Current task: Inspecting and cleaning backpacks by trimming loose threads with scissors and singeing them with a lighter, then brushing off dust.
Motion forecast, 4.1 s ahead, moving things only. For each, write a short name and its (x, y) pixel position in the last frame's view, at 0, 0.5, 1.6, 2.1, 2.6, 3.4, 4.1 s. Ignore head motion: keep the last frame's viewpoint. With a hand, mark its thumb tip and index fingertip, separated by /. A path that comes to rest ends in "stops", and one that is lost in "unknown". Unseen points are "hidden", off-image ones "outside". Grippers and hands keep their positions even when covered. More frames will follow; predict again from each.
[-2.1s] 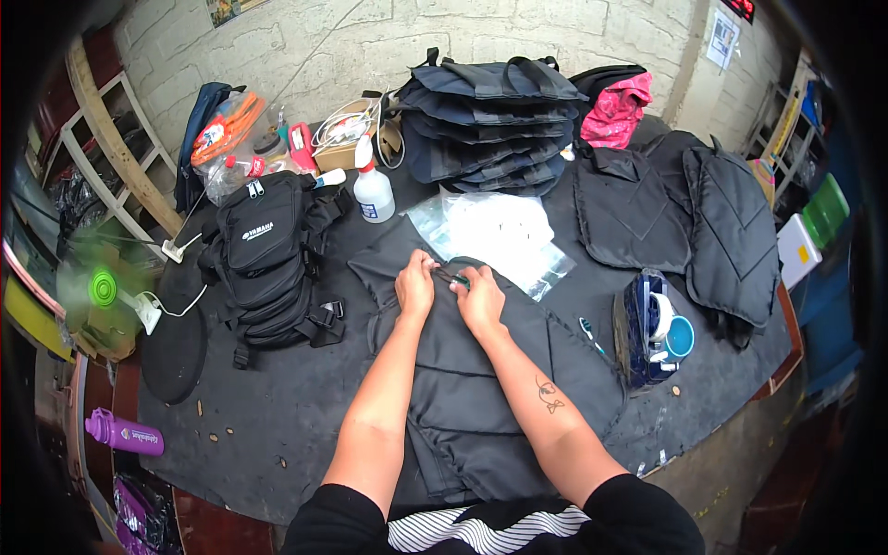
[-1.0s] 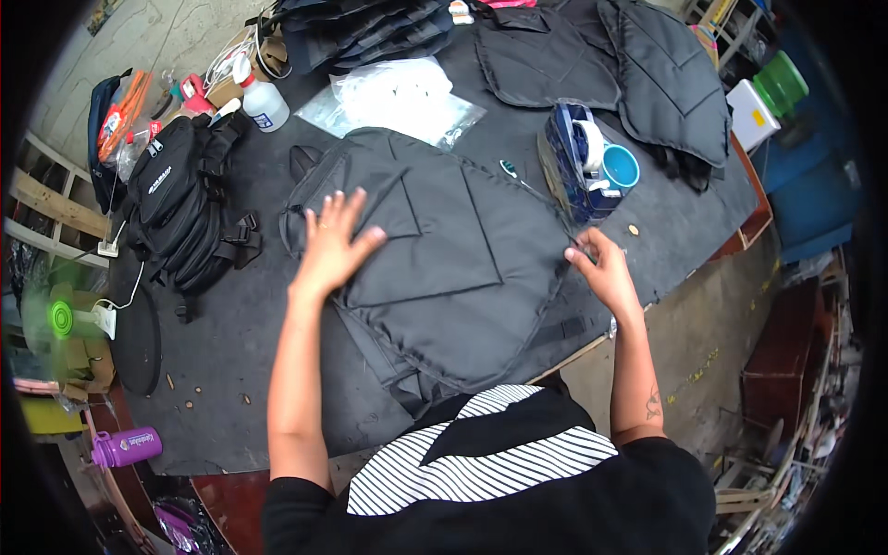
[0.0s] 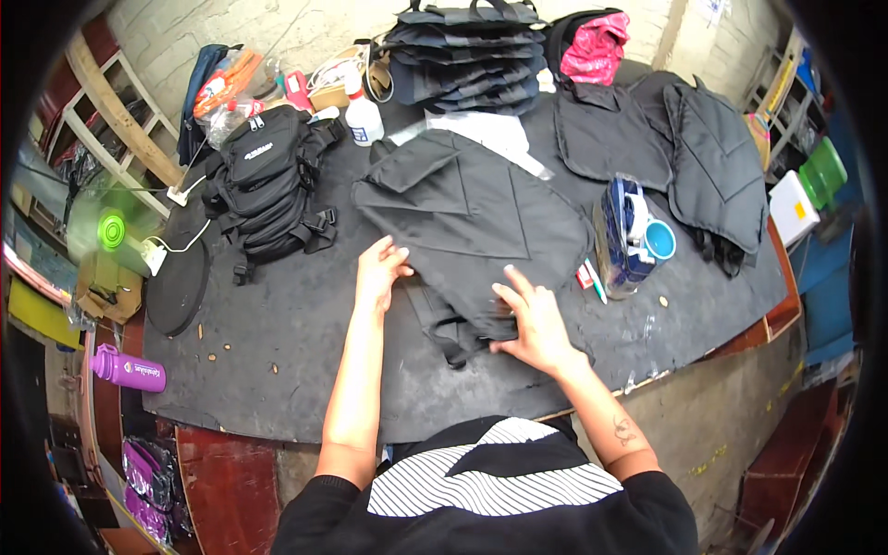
navy backpack panel with gray straps: (469, 233) (497, 193) (459, 282) (452, 278) (458, 281) (468, 285) (465, 290)
green-handled thread snips: hidden hidden hidden (506, 279) (535, 164) (512, 158) (542, 178)
left hand: (410, 245)/(400, 232) (366, 193)/(374, 192) (435, 156)/(443, 134) (450, 180)/(433, 192) (441, 120)/(437, 107) (495, 133)/(490, 133) (504, 163)/(499, 157)
right hand: (506, 334)/(515, 284) (595, 260)/(580, 249) (538, 339)/(544, 330) (491, 297)/(496, 270) (509, 174)/(513, 163) (508, 155)/(523, 152) (514, 187)/(537, 161)

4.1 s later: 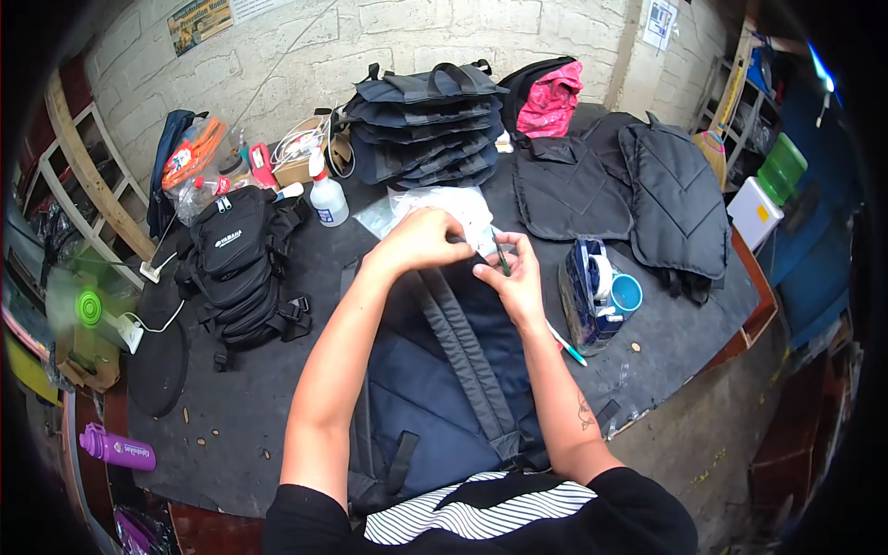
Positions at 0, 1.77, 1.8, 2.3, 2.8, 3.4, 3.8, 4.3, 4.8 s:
navy backpack panel with gray straps: (437, 375) (455, 349) (453, 348) (444, 367) (449, 366) stops
green-handled thread snips: (501, 257) hidden hidden (448, 238) (452, 244) (473, 249) (456, 254) (445, 252) (439, 253)
left hand: (463, 248)/(457, 241) (411, 223)/(407, 227) (414, 223)/(410, 226) (421, 216)/(417, 220) (423, 227)/(418, 228) (412, 232)/(412, 236) (417, 242)/(414, 243) stops
right hand: (474, 270)/(495, 240) (489, 217)/(497, 198) (476, 221)/(483, 202) (444, 244)/(461, 232) (450, 244)/(463, 232) (447, 258)/(461, 229) (448, 260)/(462, 241) (448, 262)/(456, 255) (441, 261)/(449, 254)

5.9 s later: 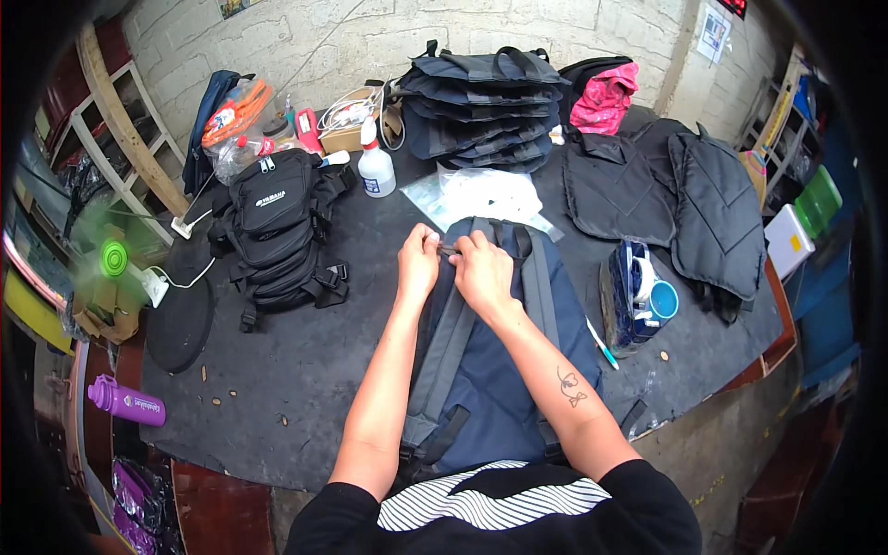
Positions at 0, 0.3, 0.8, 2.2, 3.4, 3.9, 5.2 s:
navy backpack panel with gray straps: (493, 350) (493, 350) (519, 343) (528, 338) (518, 312) (516, 308) (479, 291)
green-handled thread snips: (450, 250) (461, 251) (477, 348) (473, 308) (468, 369) (452, 392) (494, 357)
left hand: (432, 234)/(434, 244) (424, 245)/(428, 249) (426, 277)/(429, 284) (435, 308)/(441, 322) (438, 394)/(438, 395) (439, 395)/(436, 402) (462, 371)/(457, 360)
right hand: (456, 258)/(464, 253) (458, 265)/(467, 255) (487, 370)/(484, 334) (469, 316)/(478, 309) (475, 378)/(477, 359) (465, 402)/(462, 387) (503, 361)/(510, 342)

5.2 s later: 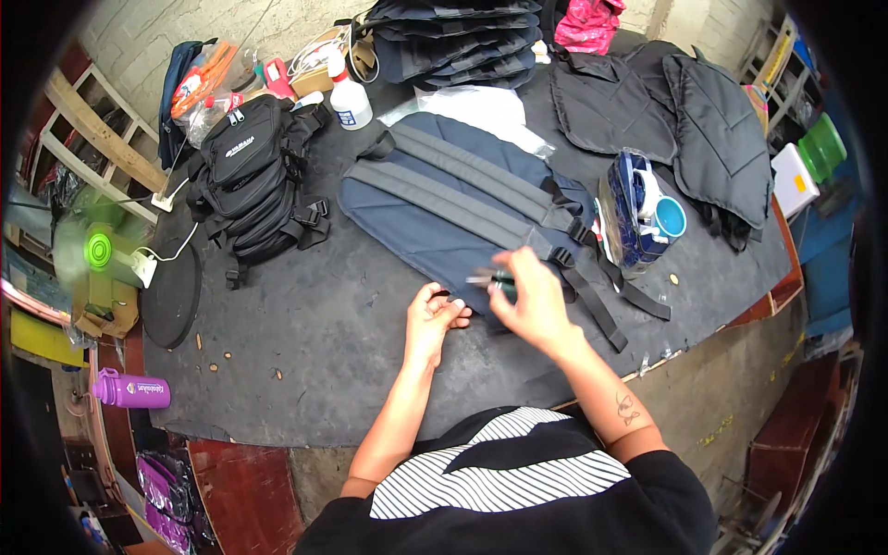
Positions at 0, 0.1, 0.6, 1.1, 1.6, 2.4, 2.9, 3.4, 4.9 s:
navy backpack panel with gray straps: (469, 208) (469, 207) (466, 204) (465, 204) (468, 205) (453, 201) (449, 204) (453, 216) (422, 218)
green-handled thread snips: (491, 279) (492, 293) (479, 299) (482, 298) (502, 318) (478, 299) (474, 302) (565, 259) (533, 233)
left hand: (458, 299)/(453, 287) (460, 301)/(454, 289) (456, 300)/(451, 289) (456, 299)/(452, 285) (459, 286)/(460, 280) (453, 289)/(448, 279) (451, 295)/(448, 282) (419, 273)/(395, 241) (501, 225)/(495, 218)
right hand: (501, 284)/(507, 261) (495, 300)/(501, 283) (484, 303)/(491, 295) (485, 303)/(491, 294) (496, 300)/(495, 305) (469, 284)/(478, 292) (462, 289)/(479, 296) (561, 240)/(554, 243) (534, 237)/(536, 232)

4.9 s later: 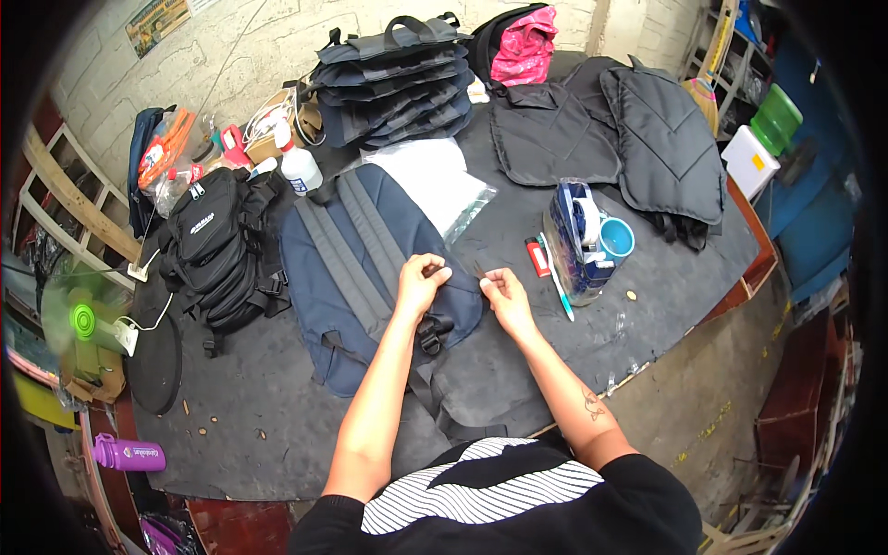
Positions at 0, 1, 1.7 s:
green-handled thread snips: (483, 276) (453, 263) (492, 292)
left hand: (451, 274)/(444, 268) (447, 280)/(441, 270) (434, 308)/(403, 272)
right hand: (484, 280)/(486, 275) (456, 264)/(455, 263) (475, 302)/(494, 283)

